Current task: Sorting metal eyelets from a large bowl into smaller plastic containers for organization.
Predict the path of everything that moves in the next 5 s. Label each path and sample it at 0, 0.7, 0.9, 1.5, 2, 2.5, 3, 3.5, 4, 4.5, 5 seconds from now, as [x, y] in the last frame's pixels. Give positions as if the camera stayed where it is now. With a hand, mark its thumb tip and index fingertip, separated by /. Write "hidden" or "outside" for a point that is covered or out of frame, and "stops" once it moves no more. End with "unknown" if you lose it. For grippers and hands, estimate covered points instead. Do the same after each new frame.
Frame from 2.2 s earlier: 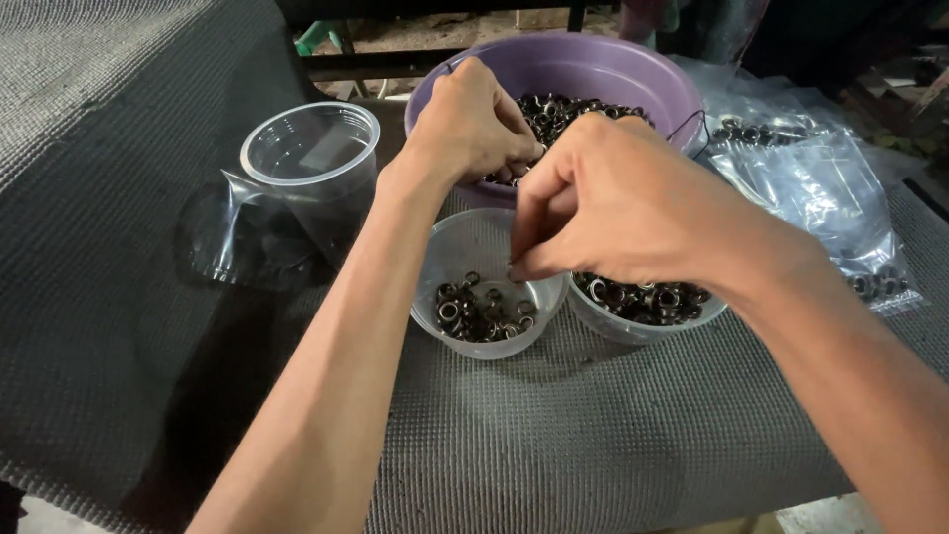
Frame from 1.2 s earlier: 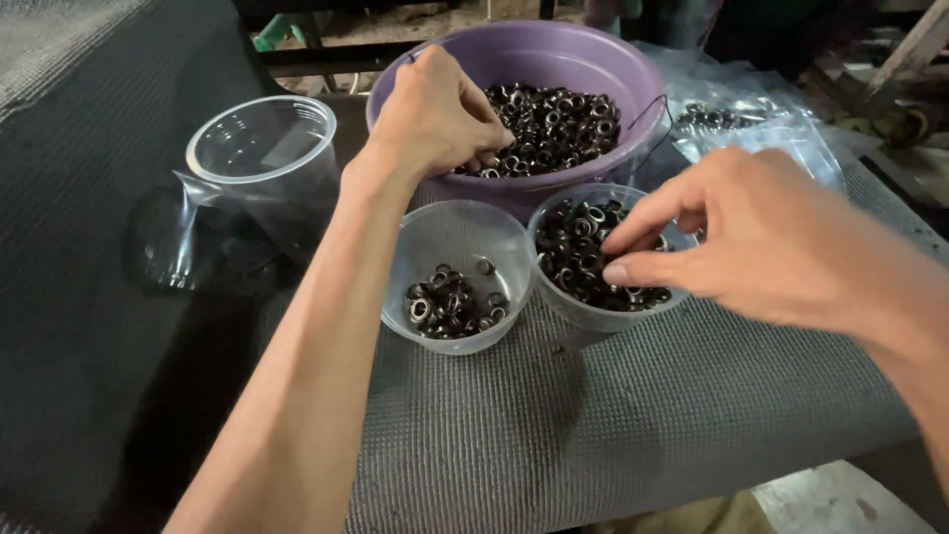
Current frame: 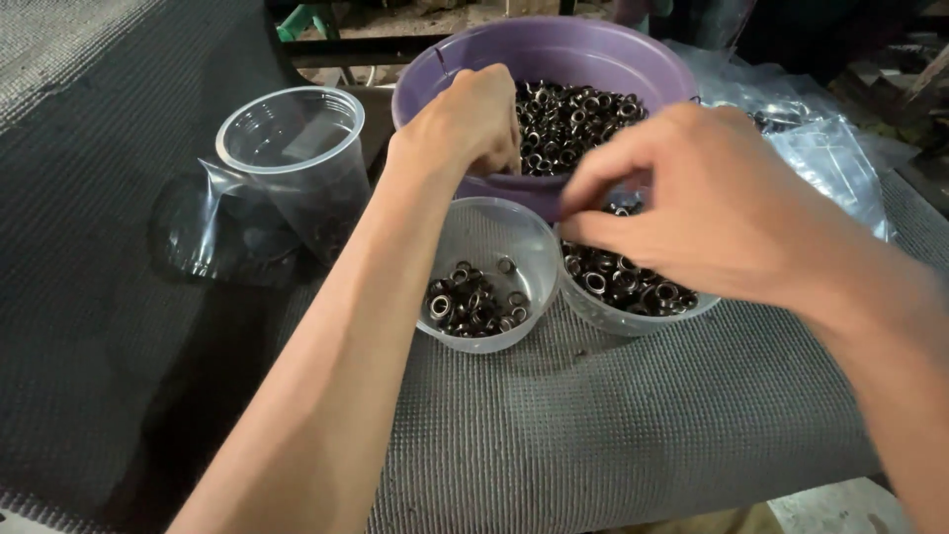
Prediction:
left hand: [487, 164]/[511, 170] [501, 177]/[522, 167] [509, 173]/[530, 174] [475, 151]/[520, 154] [480, 153]/[519, 140] [505, 155]/[522, 135] [499, 138]/[522, 133] [498, 152]/[517, 135] [482, 125]/[508, 133] [482, 125]/[510, 135] [496, 128]/[522, 117]
right hand: [560, 232]/[551, 238] [459, 328]/[456, 310] [470, 304]/[465, 294] [497, 256]/[460, 255] [526, 224]/[475, 213] [461, 265]/[464, 251] [494, 209]/[513, 260] [487, 293]/[470, 293] [482, 257]/[462, 247] [493, 250]/[484, 263] [486, 296]/[462, 309]

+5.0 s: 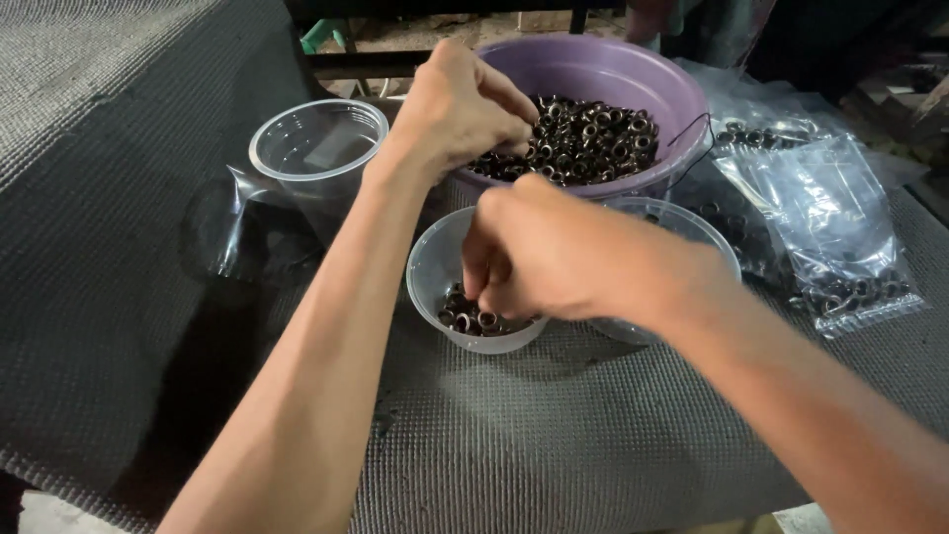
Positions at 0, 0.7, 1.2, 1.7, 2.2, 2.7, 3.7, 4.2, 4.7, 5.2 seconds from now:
dark metal eyelet: hidden hidden hidden [530, 20] [523, 275] hidden hidden hidden hidden hidden
small bunch of dark metal eyelets: hidden hidden hidden [578, 114] [591, 84] [588, 61] [568, 61] [561, 83] [553, 117] [540, 134]
left hand: [511, 142]/[536, 131] [483, 167]/[501, 156] [544, 118]/[540, 121] [528, 44]/[529, 34] [516, 285]/[526, 282] [609, 101]/[587, 105] [563, 65]/[548, 53] [527, 236]/[500, 225] [573, 134]/[555, 100] [541, 214]/[510, 180]
right hand: [500, 302]/[476, 314] [566, 183]/[545, 168] [554, 157]/[560, 149] [584, 113]/[575, 111] [604, 90]/[590, 87] [598, 68]/[588, 74] [578, 75]/[569, 72] [575, 101]/[560, 93] [561, 138]/[552, 110] [540, 156]/[538, 128]

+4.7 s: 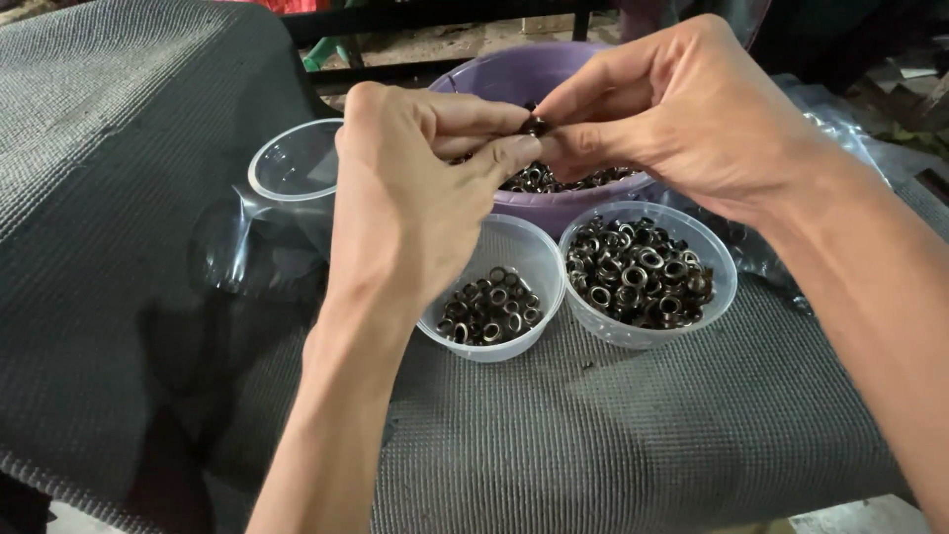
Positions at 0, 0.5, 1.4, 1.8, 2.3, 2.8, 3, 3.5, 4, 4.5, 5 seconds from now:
small bunch of dark metal eyelets: [534, 128] [522, 144] hidden hidden hidden hidden hidden hidden hidden hidden hidden
small bunch of dark metal eyelets: hidden hidden hidden hidden hidden hidden [575, 88] [569, 81] [554, 90] [571, 81] [547, 116]
left hand: [551, 144]/[533, 112] [524, 223]/[493, 191] [525, 162]/[519, 142] [480, 181]/[497, 154] [500, 183]/[514, 160] [532, 98]/[528, 90] [520, 108]/[523, 108] [556, 86]/[550, 91] [539, 101]/[549, 82] [536, 90]/[539, 91] [474, 234]/[477, 217]
right hand: [544, 147]/[535, 120] [522, 166]/[521, 139] [588, 128]/[598, 127] [592, 160]/[542, 179] [542, 188]/[541, 181] [569, 126]/[564, 132] [575, 100]/[569, 101] [573, 89]/[569, 85] [556, 104]/[547, 87] [560, 109]/[557, 63] [547, 135]/[545, 107]

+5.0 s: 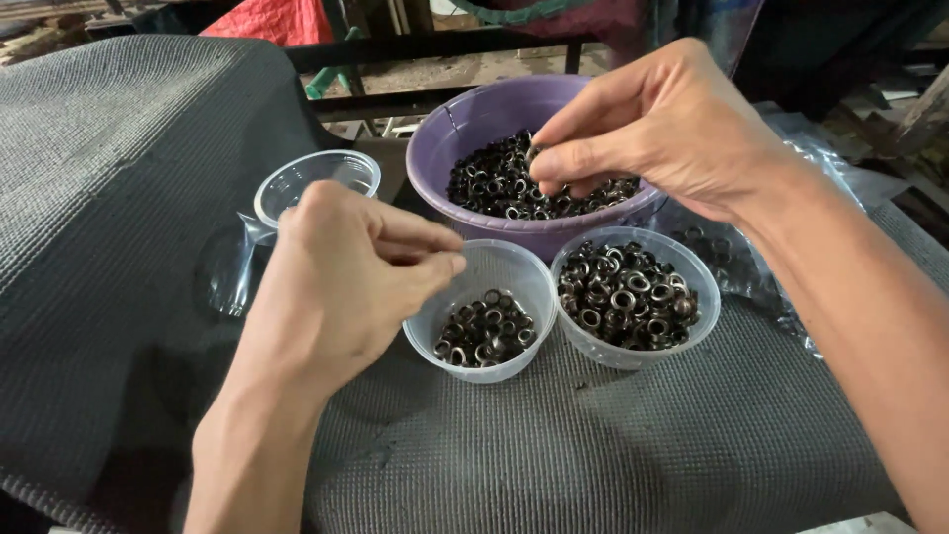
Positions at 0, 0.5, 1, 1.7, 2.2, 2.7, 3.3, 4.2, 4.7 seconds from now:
dark metal eyelet: hidden hidden hidden [498, 196] [492, 158] [523, 153] hidden hidden hidden
small bunch of dark metal eyelets: hidden hidden hidden hidden [572, 158] [569, 138] [549, 126] [349, 138] [389, 144]
left hand: [467, 265]/[470, 248] [504, 204]/[515, 196] [490, 198]/[504, 166] [504, 218]/[503, 208] [499, 175]/[499, 188] [522, 170]/[528, 187] [443, 121]/[428, 145] [356, 137]/[350, 156] [385, 119]/[372, 176]
right hand: [534, 172]/[532, 146] [561, 193]/[553, 182] [541, 215]/[532, 210] [556, 183]/[550, 186] [576, 154]/[556, 152] [578, 145]/[563, 135] [557, 136]/[550, 123] [351, 154]/[347, 116] [377, 167]/[384, 99]

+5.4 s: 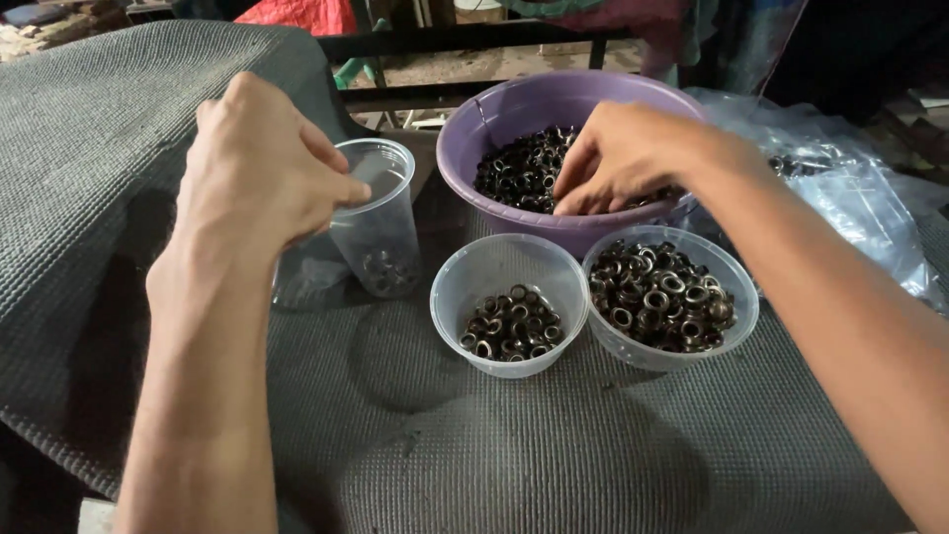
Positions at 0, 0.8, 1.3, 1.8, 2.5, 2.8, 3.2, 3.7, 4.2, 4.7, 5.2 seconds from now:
small bunch of dark metal eyelets: hidden [564, 145] [564, 120] [578, 118] [545, 155] [535, 168] [543, 160] [542, 189] [541, 195] [545, 196] [539, 204]
left hand: [365, 202]/[343, 188] [551, 168]/[556, 111] [576, 138]/[566, 106] [540, 206]/[533, 172] [547, 167]/[536, 141] [535, 182]/[535, 154] [505, 163]/[519, 155] [549, 169]/[538, 157] [541, 217]/[522, 180] [507, 207]/[504, 187] [564, 235]/[540, 184]
right hand: [559, 218]/[554, 204] [567, 159]/[561, 146] [583, 131]/[569, 122] [588, 118]/[574, 116] [573, 163]/[552, 146] [556, 169]/[527, 152] [551, 161]/[532, 157] [543, 179]/[517, 178] [552, 186]/[526, 171] [560, 213]/[530, 175] [554, 201]/[553, 174]

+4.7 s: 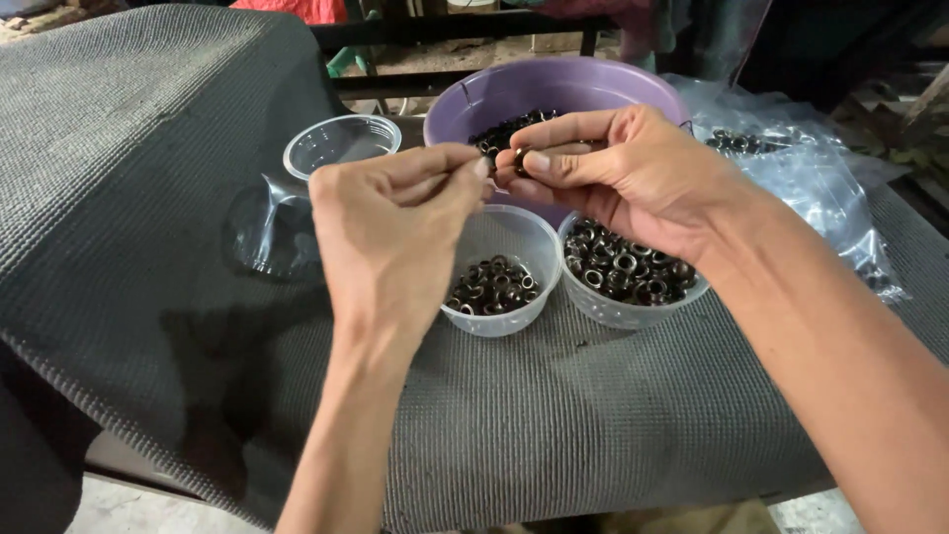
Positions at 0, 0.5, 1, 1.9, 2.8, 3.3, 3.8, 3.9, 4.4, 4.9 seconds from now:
small bunch of dark metal eyelets: hidden hidden hidden hidden [579, 120] [560, 98] [544, 100] [543, 97] [531, 96] [464, 138]
left hand: [483, 166]/[480, 148] [533, 190]/[512, 144] [462, 199]/[480, 174] [513, 176]/[526, 148] [522, 154]/[540, 132] [589, 114]/[553, 86] [554, 115]/[550, 84] [549, 113]/[547, 80] [527, 114]/[532, 83] [473, 147]/[466, 117]
right hand: [534, 176]/[506, 143] [528, 165]/[527, 142] [493, 165]/[494, 150] [577, 189]/[557, 193] [569, 98]/[578, 109] [551, 78]/[560, 91] [552, 79]/[553, 87] [553, 83]/[555, 88] [544, 100]/[535, 95] [525, 161]/[518, 147]

